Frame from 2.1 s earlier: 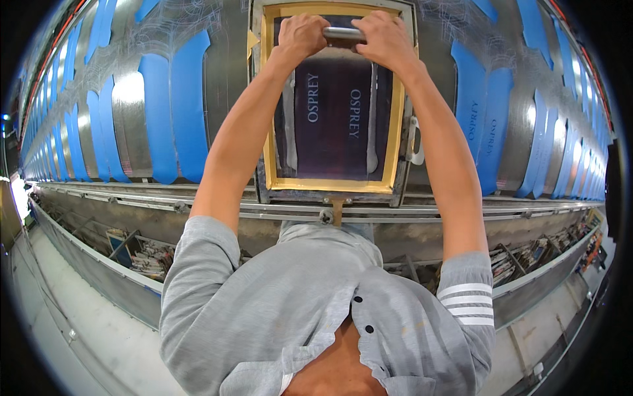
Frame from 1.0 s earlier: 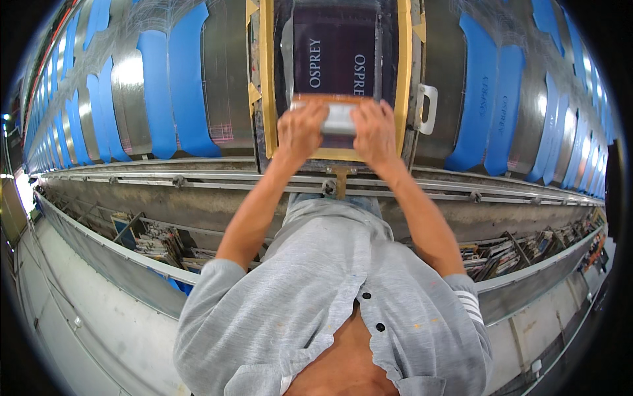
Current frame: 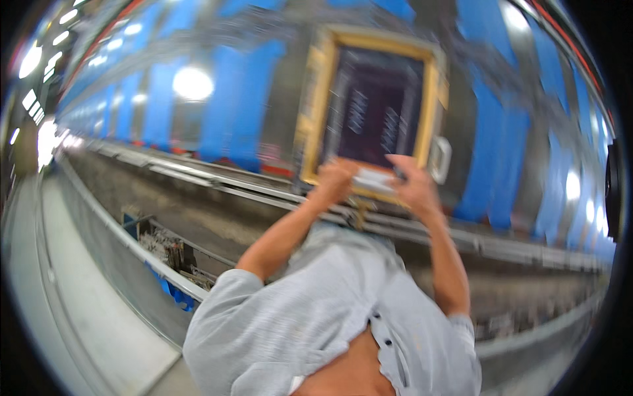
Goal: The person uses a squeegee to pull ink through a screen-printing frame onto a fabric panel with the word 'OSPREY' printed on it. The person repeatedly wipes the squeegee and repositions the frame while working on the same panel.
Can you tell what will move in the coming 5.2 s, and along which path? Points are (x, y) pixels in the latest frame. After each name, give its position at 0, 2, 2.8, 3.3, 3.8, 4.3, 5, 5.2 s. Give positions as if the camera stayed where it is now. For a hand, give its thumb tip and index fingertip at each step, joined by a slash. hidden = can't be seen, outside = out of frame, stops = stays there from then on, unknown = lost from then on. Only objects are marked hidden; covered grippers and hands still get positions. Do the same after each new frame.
squeegee with metal handle and orange blade: (370, 177) (404, 160) (383, 159) (371, 163) (369, 174) (400, 189) (317, 173) (308, 173)
yellow-taped OSPREY screen-printing frame: (374, 117) (374, 117) (374, 117) (374, 117) (374, 117) (409, 133) (322, 111) (312, 108)
left hand: (349, 179)/(353, 174) (385, 157)/(390, 155) (365, 156)/(371, 154) (355, 157)/(365, 155) (352, 169)/(361, 166) (381, 185)/(390, 181) (299, 174)/(310, 164) (289, 176)/(300, 164)
right hand: (387, 180)/(392, 159) (560, 221)/(570, 209) (524, 215)/(535, 207) (544, 252)/(554, 244) (595, 241)/(602, 225) (472, 156)/(471, 158) (413, 137)/(410, 144) (406, 135)/(405, 140)

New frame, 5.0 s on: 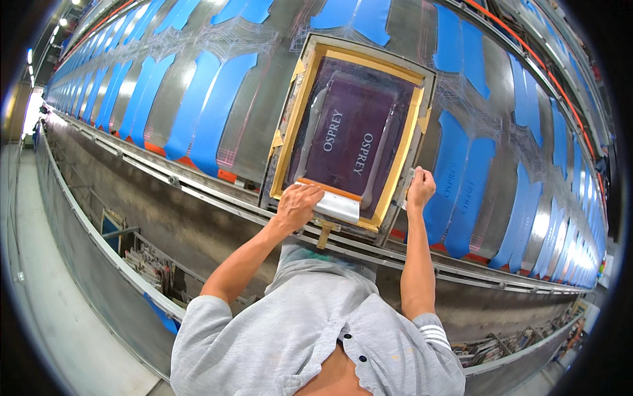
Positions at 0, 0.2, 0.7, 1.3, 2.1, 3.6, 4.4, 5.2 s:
squeegee with metal handle and orange blade: (329, 202) (320, 202) (313, 189) (365, 119) (357, 131) (325, 212) (307, 200) (302, 148)
yellow-taped OSPREY screen-printing frame: (349, 140) (339, 135) (329, 138) (340, 144) (340, 144) (340, 144) (319, 135) (295, 136)
left hand: (310, 202)/(322, 192) (298, 204)/(312, 192) (292, 194)/(304, 184) (341, 114)/(353, 114) (329, 128)/(346, 123) (306, 212)/(319, 204) (288, 203)/(301, 191) (282, 151)/(294, 142)
right hand: (419, 166)/(415, 172) (414, 164)/(410, 169) (398, 164)/(397, 168) (385, 120)/(392, 108) (378, 137)/(377, 136) (412, 172)/(426, 169) (398, 162)/(399, 168) (383, 169)/(384, 176)

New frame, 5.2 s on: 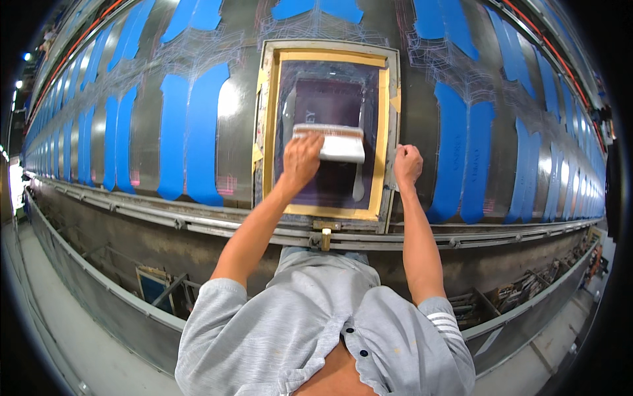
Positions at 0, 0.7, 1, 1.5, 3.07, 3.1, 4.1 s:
squeegee with metal handle and orange blade: (329, 144) (328, 161) (332, 166) (326, 182) (353, 215) (352, 215) (332, 205)
yellow-taped OSPREY screen-printing frame: (326, 134) (330, 134) (330, 134) (330, 134) (362, 157) (360, 155) (342, 145)
left hand: (311, 150)/(321, 140) (309, 170)/(320, 156) (312, 165)/(323, 159) (308, 187)/(318, 177) (333, 222)/(343, 207) (335, 222)/(345, 207) (318, 212)/(325, 200)
right hand: (399, 146)/(401, 152) (346, 167)/(343, 162) (352, 167)/(349, 164) (344, 188)/(341, 182) (421, 158)/(419, 163) (423, 158)/(420, 164) (404, 145)/(404, 150)

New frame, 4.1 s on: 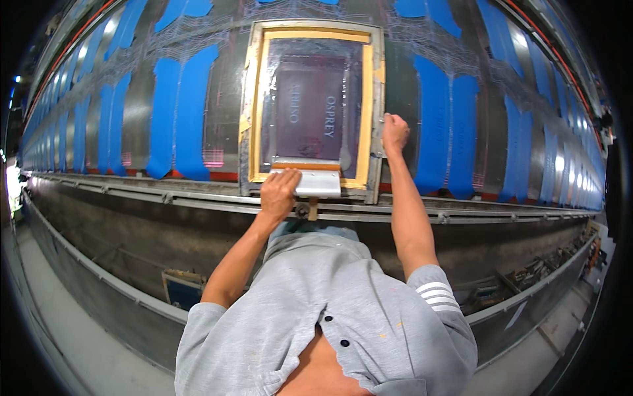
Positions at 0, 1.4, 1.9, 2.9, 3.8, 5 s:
squeegee with metal handle and orange blade: (307, 179) (326, 137) (322, 142) (316, 165) (308, 157) (299, 160)
yellow-taped OSPREY screen-printing frame: (313, 109) (324, 83) (324, 83) (324, 83) (301, 93) (295, 100)
left hand: (291, 187)/(298, 173) (305, 136)/(311, 133) (300, 150)/(313, 135) (296, 175)/(307, 157) (285, 165)/(296, 149) (279, 172)/(287, 156)
right hand: (387, 113)/(387, 119) (347, 135)/(343, 131) (342, 147)/(339, 141) (328, 173)/(330, 161) (382, 100)/(380, 114) (379, 99)/(380, 107)

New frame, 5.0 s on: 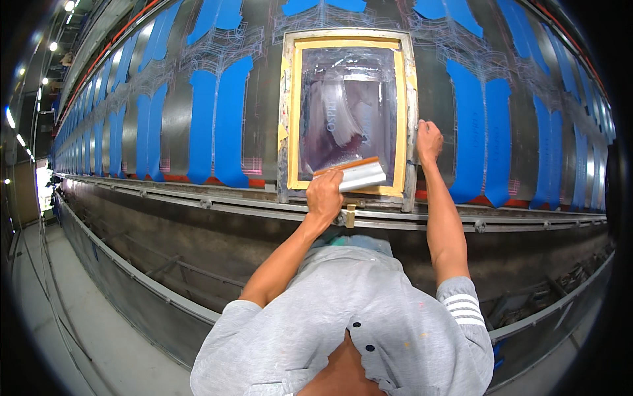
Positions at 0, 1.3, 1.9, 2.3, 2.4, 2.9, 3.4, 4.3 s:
squeegee with metal handle and orange blade: (351, 175) (351, 178) (355, 103) (353, 156) (355, 114) (351, 170) (350, 184) (340, 180)
left hand: (333, 186)/(341, 172) (333, 184)/(343, 173) (337, 103)/(346, 97) (334, 154)/(345, 149) (335, 114)/(344, 110) (331, 178)/(343, 164) (330, 188)/(341, 177) (316, 185)/(330, 174)
right hand: (423, 119)/(423, 125) (370, 188)/(364, 176) (377, 107)/(367, 98) (374, 157)/(370, 156) (376, 116)/(373, 115) (369, 181)/(365, 170) (421, 125)/(424, 130) (417, 125)/(415, 134)

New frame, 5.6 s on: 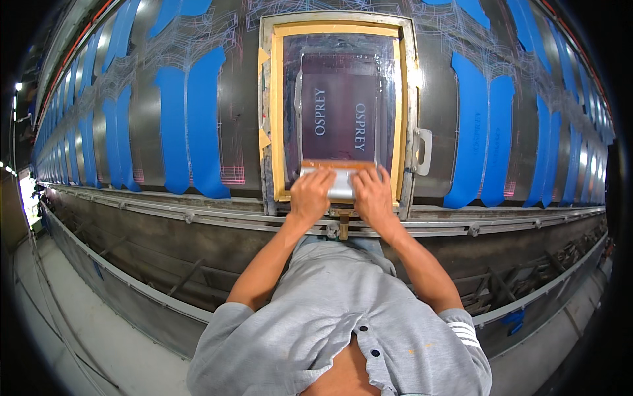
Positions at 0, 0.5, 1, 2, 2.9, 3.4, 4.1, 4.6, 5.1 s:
squeegee with metal handle and orange blade: (339, 179) (345, 72) (338, 161) (337, 187) (387, 180) (375, 204) (386, 62) (382, 185) (396, 110)
yellow-taped OSPREY screen-printing frame: (339, 116) (339, 116) (339, 116) (339, 116) (387, 114) (379, 125) (398, 124) stops
left hand: (323, 185)/(336, 173) (320, 72)/(336, 66) (316, 161)/(331, 153) (318, 191)/(329, 181) (368, 185)/(379, 174) (354, 214)/(368, 200) (366, 60)/(378, 57) (365, 188)/(376, 180) (375, 110)/(387, 102)
right hand: (359, 190)/(355, 179) (366, 73)/(359, 68) (359, 164)/(356, 158) (413, 130)/(422, 125) (456, 125)/(453, 130) (445, 131)/(443, 135) (404, 67)/(403, 59) (399, 195)/(396, 184) (417, 116)/(409, 105)

